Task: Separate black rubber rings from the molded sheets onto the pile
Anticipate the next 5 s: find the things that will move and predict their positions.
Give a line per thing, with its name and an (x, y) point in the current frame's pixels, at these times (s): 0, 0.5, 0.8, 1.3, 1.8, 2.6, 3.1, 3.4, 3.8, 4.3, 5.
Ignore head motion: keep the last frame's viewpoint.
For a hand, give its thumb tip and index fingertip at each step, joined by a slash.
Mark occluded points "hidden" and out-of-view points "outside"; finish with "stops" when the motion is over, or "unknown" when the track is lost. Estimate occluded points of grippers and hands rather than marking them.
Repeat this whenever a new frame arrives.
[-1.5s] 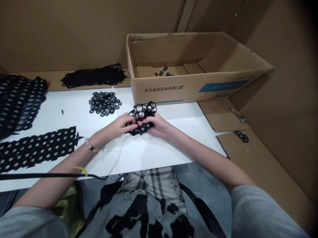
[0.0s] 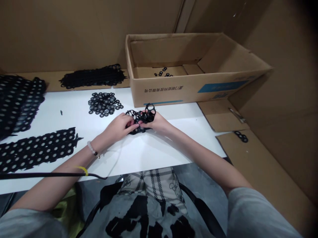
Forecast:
black perforated rubber sheet: (140, 119) (140, 116) (141, 115) (142, 119) (144, 113) (143, 115) (146, 111) (145, 111) (144, 112) stops
left hand: (139, 125)/(131, 129) (113, 104)/(111, 108) (124, 110)/(121, 113) (137, 125)/(131, 127) (109, 103)/(109, 110) (138, 124)/(132, 127) (112, 105)/(108, 111) (126, 113)/(121, 118) (135, 119)/(132, 126) (114, 105)/(117, 101) (122, 110)/(123, 118)
right hand: (139, 126)/(140, 115) (142, 122)/(142, 114) (139, 122)/(140, 114) (140, 129)/(139, 121) (145, 121)/(146, 114) (140, 120)/(141, 116) (143, 115)/(144, 111) (141, 114)/(143, 111) (140, 117)/(143, 112) (142, 113)/(143, 110) (139, 119)/(143, 112)

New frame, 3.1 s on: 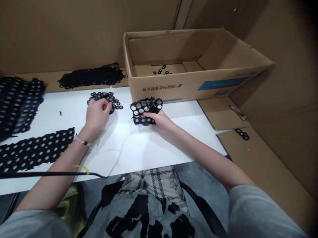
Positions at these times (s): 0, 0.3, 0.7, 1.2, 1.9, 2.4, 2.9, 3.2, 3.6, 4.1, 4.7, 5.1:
black perforated rubber sheet: (145, 110) (144, 111) (143, 111) (142, 111) stops
left hand: (111, 104)/(107, 110) (125, 112)/(120, 117) (134, 119)/(131, 126) (113, 104)/(116, 100) (121, 110)/(122, 118) (127, 113)/(125, 113) (110, 101)/(113, 105) (117, 106)/(120, 103) (136, 124)/(128, 128) (110, 102)/(113, 99) (132, 119)/(129, 124) (105, 102)/(110, 100)
right hand: (143, 114)/(144, 110) (140, 114)/(142, 110) (139, 116)/(142, 112) (141, 113)/(143, 109) (138, 118)/(142, 111) (139, 117)/(142, 112) (139, 119)/(143, 113) (138, 119)/(143, 112) (137, 122)/(140, 113) (140, 118)/(144, 111) (137, 120)/(142, 111) (139, 117)/(144, 110)

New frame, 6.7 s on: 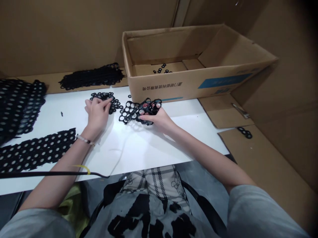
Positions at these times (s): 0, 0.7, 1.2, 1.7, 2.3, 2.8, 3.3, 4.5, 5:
left hand: (108, 101)/(111, 102) (129, 115)/(126, 125) (112, 105)/(114, 98) (135, 122)/(125, 123) (133, 122)/(126, 128) (112, 105)/(108, 110) (136, 124)/(129, 126) (135, 121)/(129, 125) (103, 101)/(105, 108)
right hand: (140, 117)/(144, 108) (136, 122)/(137, 110) (138, 119)/(140, 109) (137, 120)/(137, 109) (135, 124)/(136, 112) (139, 115)/(142, 107) (135, 119)/(138, 110) (137, 121)/(139, 106) (139, 117)/(146, 103)

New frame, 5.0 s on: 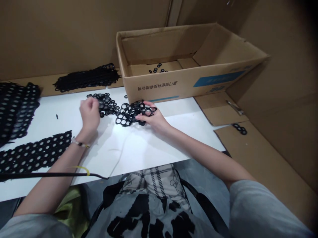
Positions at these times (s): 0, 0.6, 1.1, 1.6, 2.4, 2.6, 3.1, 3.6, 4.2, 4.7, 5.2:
black perforated rubber sheet: (134, 113) (137, 112) (132, 111) (130, 111) (131, 111) (131, 110) (130, 110) (130, 113) (132, 82) (28, 7) (69, 83)
left hand: (99, 102)/(101, 110) (134, 124)/(125, 127) (121, 112)/(116, 122) (119, 107)/(115, 117) (116, 110)/(112, 113) (135, 124)/(126, 128) (131, 120)/(127, 127) (93, 97)/(95, 105) (103, 101)/(102, 111) (105, 102)/(107, 110) (102, 100)/(103, 108)
right hand: (135, 117)/(142, 103) (133, 121)/(135, 116) (132, 120)/(136, 111) (133, 117)/(138, 109) (132, 119)/(136, 113) (133, 120)/(133, 111) (132, 120)/(138, 110) (142, 116)/(143, 107) (149, 58)/(151, 52) outside (84, 76)/(88, 77)

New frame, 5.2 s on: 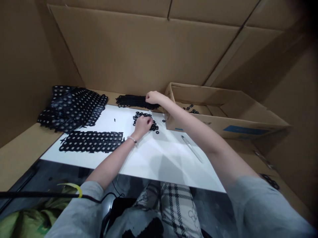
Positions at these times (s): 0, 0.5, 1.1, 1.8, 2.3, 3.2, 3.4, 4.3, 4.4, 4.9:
black perforated rubber sheet: (92, 141) (90, 141) (144, 143) (142, 142) (142, 142) (142, 143) (142, 143) (142, 143) (142, 143) (146, 144)
white pen-like tool: (192, 149) (192, 149) (192, 149) (195, 137) (197, 142) (193, 144) (195, 144) (195, 143) (195, 142) (191, 145)
left hand: (151, 118)/(149, 123) (120, 101)/(121, 107) (165, 142)/(165, 136) (169, 138)/(166, 137) (170, 138)/(166, 138) (170, 139)/(166, 137) (170, 139)/(166, 138) (168, 140)/(165, 138) (168, 140)/(165, 139) (169, 142)/(166, 142)
right hand: (147, 100)/(147, 101) (119, 138)/(119, 134) (173, 138)/(173, 138) (187, 134)/(177, 133) (181, 135)/(179, 137) (178, 138)/(177, 140) (179, 138)/(178, 139) (179, 136)/(179, 139) (179, 136)/(179, 139) (176, 140)/(176, 142)

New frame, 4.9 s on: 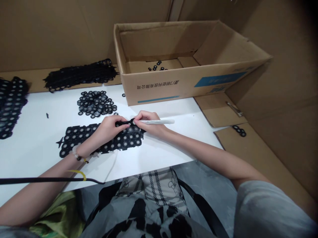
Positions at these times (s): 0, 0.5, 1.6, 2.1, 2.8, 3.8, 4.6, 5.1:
black perforated rubber sheet: (102, 137) (102, 137) (109, 136) (108, 136) (111, 136) (116, 135) (118, 136) (119, 135)

